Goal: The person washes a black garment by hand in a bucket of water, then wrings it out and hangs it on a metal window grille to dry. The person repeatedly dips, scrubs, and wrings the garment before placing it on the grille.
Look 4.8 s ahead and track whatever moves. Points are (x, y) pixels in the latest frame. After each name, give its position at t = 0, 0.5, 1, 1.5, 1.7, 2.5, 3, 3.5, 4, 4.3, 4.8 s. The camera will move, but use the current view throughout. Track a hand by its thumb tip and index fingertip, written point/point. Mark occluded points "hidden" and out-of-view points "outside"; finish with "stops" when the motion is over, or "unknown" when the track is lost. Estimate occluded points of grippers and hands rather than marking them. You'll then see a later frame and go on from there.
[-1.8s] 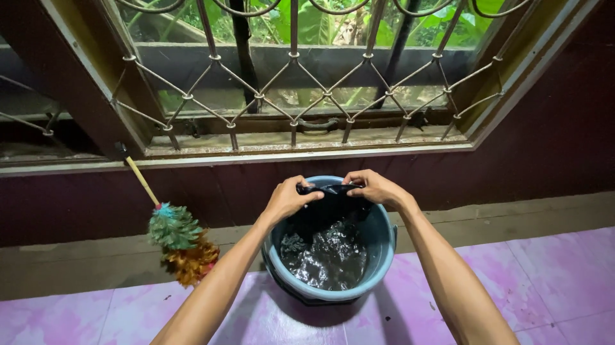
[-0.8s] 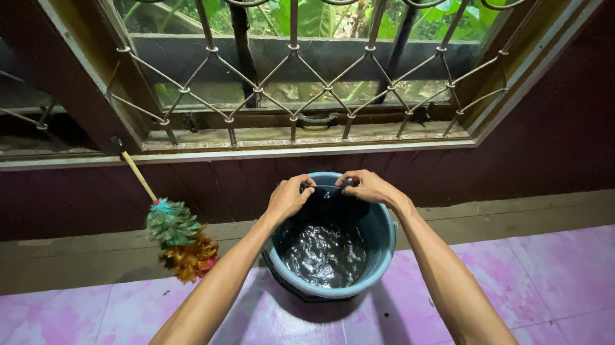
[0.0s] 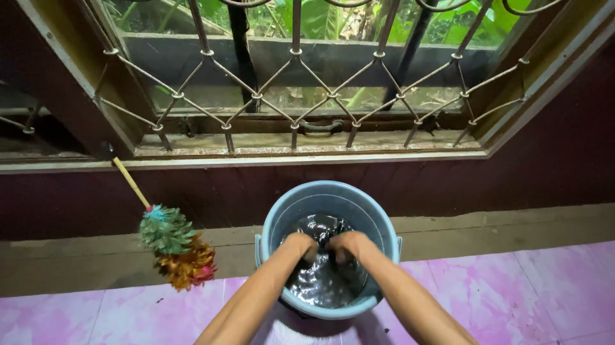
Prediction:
black garment with pink patch: (324, 254) (324, 240) (333, 203) (327, 212) (334, 208) (337, 203) (333, 202) (329, 212) (322, 222) (325, 218) (327, 219)
left hand: (315, 247)/(314, 243) (308, 228)/(310, 220) (317, 202)/(316, 186) (309, 216)/(309, 199) (315, 219)/(313, 198) (313, 201)/(315, 193) (308, 198)/(314, 184) (314, 192)/(316, 192) (329, 199)/(317, 201) (328, 199)/(315, 201) (310, 217)/(307, 209)
right hand: (336, 248)/(336, 244) (334, 230)/(340, 219) (357, 182)/(348, 181) (345, 196)/(341, 186) (349, 196)/(343, 190) (351, 184)/(345, 176) (353, 176)/(352, 183) (352, 196)/(347, 185) (327, 213)/(337, 198) (335, 201)/(340, 195) (352, 194)/(354, 201)

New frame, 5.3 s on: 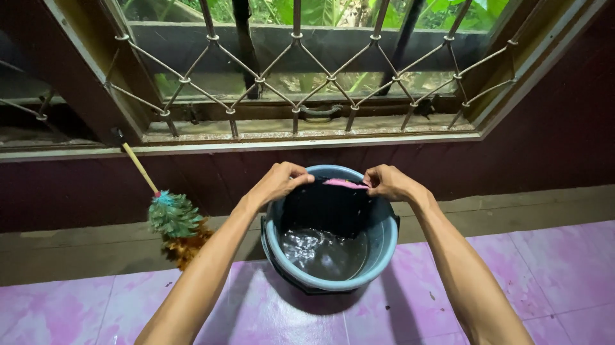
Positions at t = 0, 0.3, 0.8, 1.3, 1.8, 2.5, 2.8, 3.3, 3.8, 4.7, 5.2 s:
black garment with pink patch: (327, 206) (328, 194) (327, 200) (321, 230) (321, 241) (331, 185) (337, 188) (324, 208) (329, 206) (323, 211) (327, 201)
left hand: (311, 179)/(309, 185) (305, 161)/(304, 168) (309, 178)/(309, 179) (305, 242)/(301, 236) (310, 244)/(305, 238) (305, 170)/(300, 170) (310, 163)/(303, 164) (313, 171)/(312, 166) (331, 196)/(328, 194) (338, 181)/(336, 184) (308, 179)/(308, 178)
right hand: (367, 194)/(368, 189) (366, 183)/(366, 183) (354, 185)/(355, 180) (341, 235)/(339, 226) (343, 244)/(340, 242) (362, 153)/(361, 153) (376, 154)/(378, 154) (357, 198)/(362, 189) (354, 189)/(354, 182) (344, 198)/(340, 191) (362, 185)/(359, 191)

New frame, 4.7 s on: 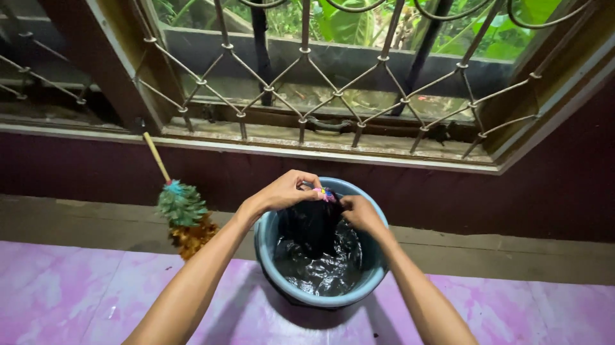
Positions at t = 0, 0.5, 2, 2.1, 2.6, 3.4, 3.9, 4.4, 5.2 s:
black garment with pink patch: (314, 222) (319, 214) (324, 249) (326, 242) (335, 219) (326, 208) (323, 226) (318, 235) (330, 199)
left hand: (326, 196)/(323, 198) (302, 190)/(302, 188) (315, 234)/(310, 230) (317, 221)/(314, 217) (322, 186)/(318, 185) (304, 184)/(306, 182) (311, 219)/(307, 217) (301, 238)/(300, 226) (305, 172)/(306, 171)
right hand: (343, 213)/(339, 206) (357, 203)/(354, 209) (345, 250)/(350, 236) (352, 241)/(357, 226) (362, 194)/(367, 192) (362, 196)/(355, 192) (338, 225)/(342, 219) (333, 242)/(336, 234) (368, 181)/(365, 179)

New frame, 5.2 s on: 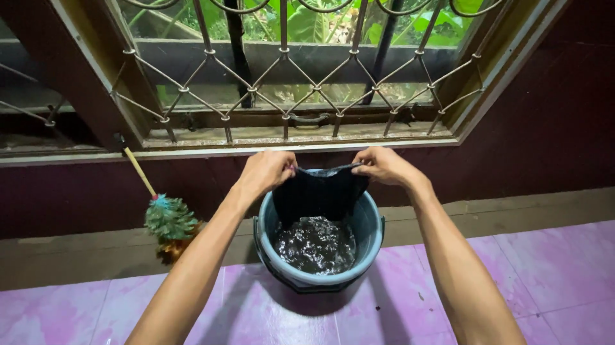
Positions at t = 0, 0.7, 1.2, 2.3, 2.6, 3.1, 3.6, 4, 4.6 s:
black garment with pink patch: (321, 195) (323, 185) (316, 183) (327, 176) (327, 179) (321, 178) (321, 185) (327, 195) (315, 202)
left hand: (291, 172)/(292, 171) (312, 158)/(319, 152) (321, 166)/(326, 148) (290, 180)/(297, 171) (311, 192)/(313, 172) (333, 197)/(316, 161) (315, 199)/(315, 174) (313, 189)/(319, 181) (310, 213)/(303, 204)
right hand: (355, 171)/(351, 170) (333, 162)/(330, 154) (333, 164)/(329, 145) (321, 152)/(320, 161) (323, 148)/(324, 154) (313, 154)/(317, 162) (328, 177)/(327, 177) (314, 214)/(318, 200) (325, 202)/(320, 197)

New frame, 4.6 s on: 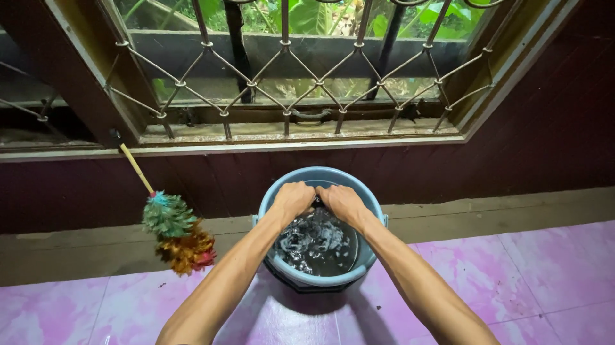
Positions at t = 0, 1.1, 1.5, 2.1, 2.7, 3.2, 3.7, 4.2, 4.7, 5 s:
black garment with pink patch: (317, 199) (326, 207) (319, 206) (320, 204) (318, 201) (332, 195) (326, 214) (321, 209) (315, 210) (314, 209)
left hand: (311, 210)/(304, 201) (319, 207)/(332, 190) (310, 199)/(307, 203) (327, 216)/(313, 220) (326, 217)/(316, 217) (309, 198)/(329, 187) (313, 204)/(330, 201) (313, 207)/(309, 211) (309, 219)/(302, 213) (306, 216)/(300, 216)
right hand: (327, 200)/(322, 194) (321, 229)/(334, 227) (319, 218)/(329, 207) (329, 196)/(322, 187) (325, 202)/(323, 188) (330, 210)/(334, 212) (325, 235)/(333, 235) (328, 218)/(328, 213) (330, 211)/(318, 192) (330, 209)/(317, 191)

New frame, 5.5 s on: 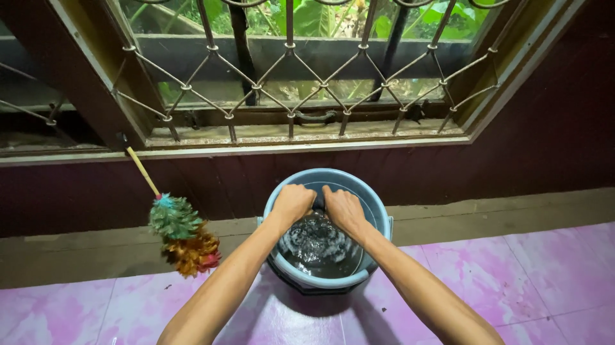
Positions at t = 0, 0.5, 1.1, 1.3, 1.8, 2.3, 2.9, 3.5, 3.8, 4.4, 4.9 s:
black garment with pink patch: (318, 201) (333, 190) (328, 212) (323, 212) (320, 201) (320, 198) (320, 197) (323, 176) (323, 180) (318, 176) (325, 180)
left hand: (310, 210)/(307, 200) (317, 187)/(329, 178) (323, 200)/(324, 199) (316, 200)/(316, 200) (312, 207)/(305, 204) (320, 205)/(311, 213) (328, 203)/(312, 210) (316, 183)/(312, 173) (315, 194)/(311, 176) (323, 184)/(307, 167) (299, 154)/(294, 158)
right hand: (328, 215)/(328, 195) (329, 208)/(343, 208) (323, 234)/(328, 227) (318, 228)/(330, 222) (332, 199)/(329, 196) (331, 186)/(325, 183) (330, 182)/(321, 178) (326, 187)/(326, 166) (332, 160)/(338, 180) (324, 182)/(327, 166) (348, 181)/(350, 171)

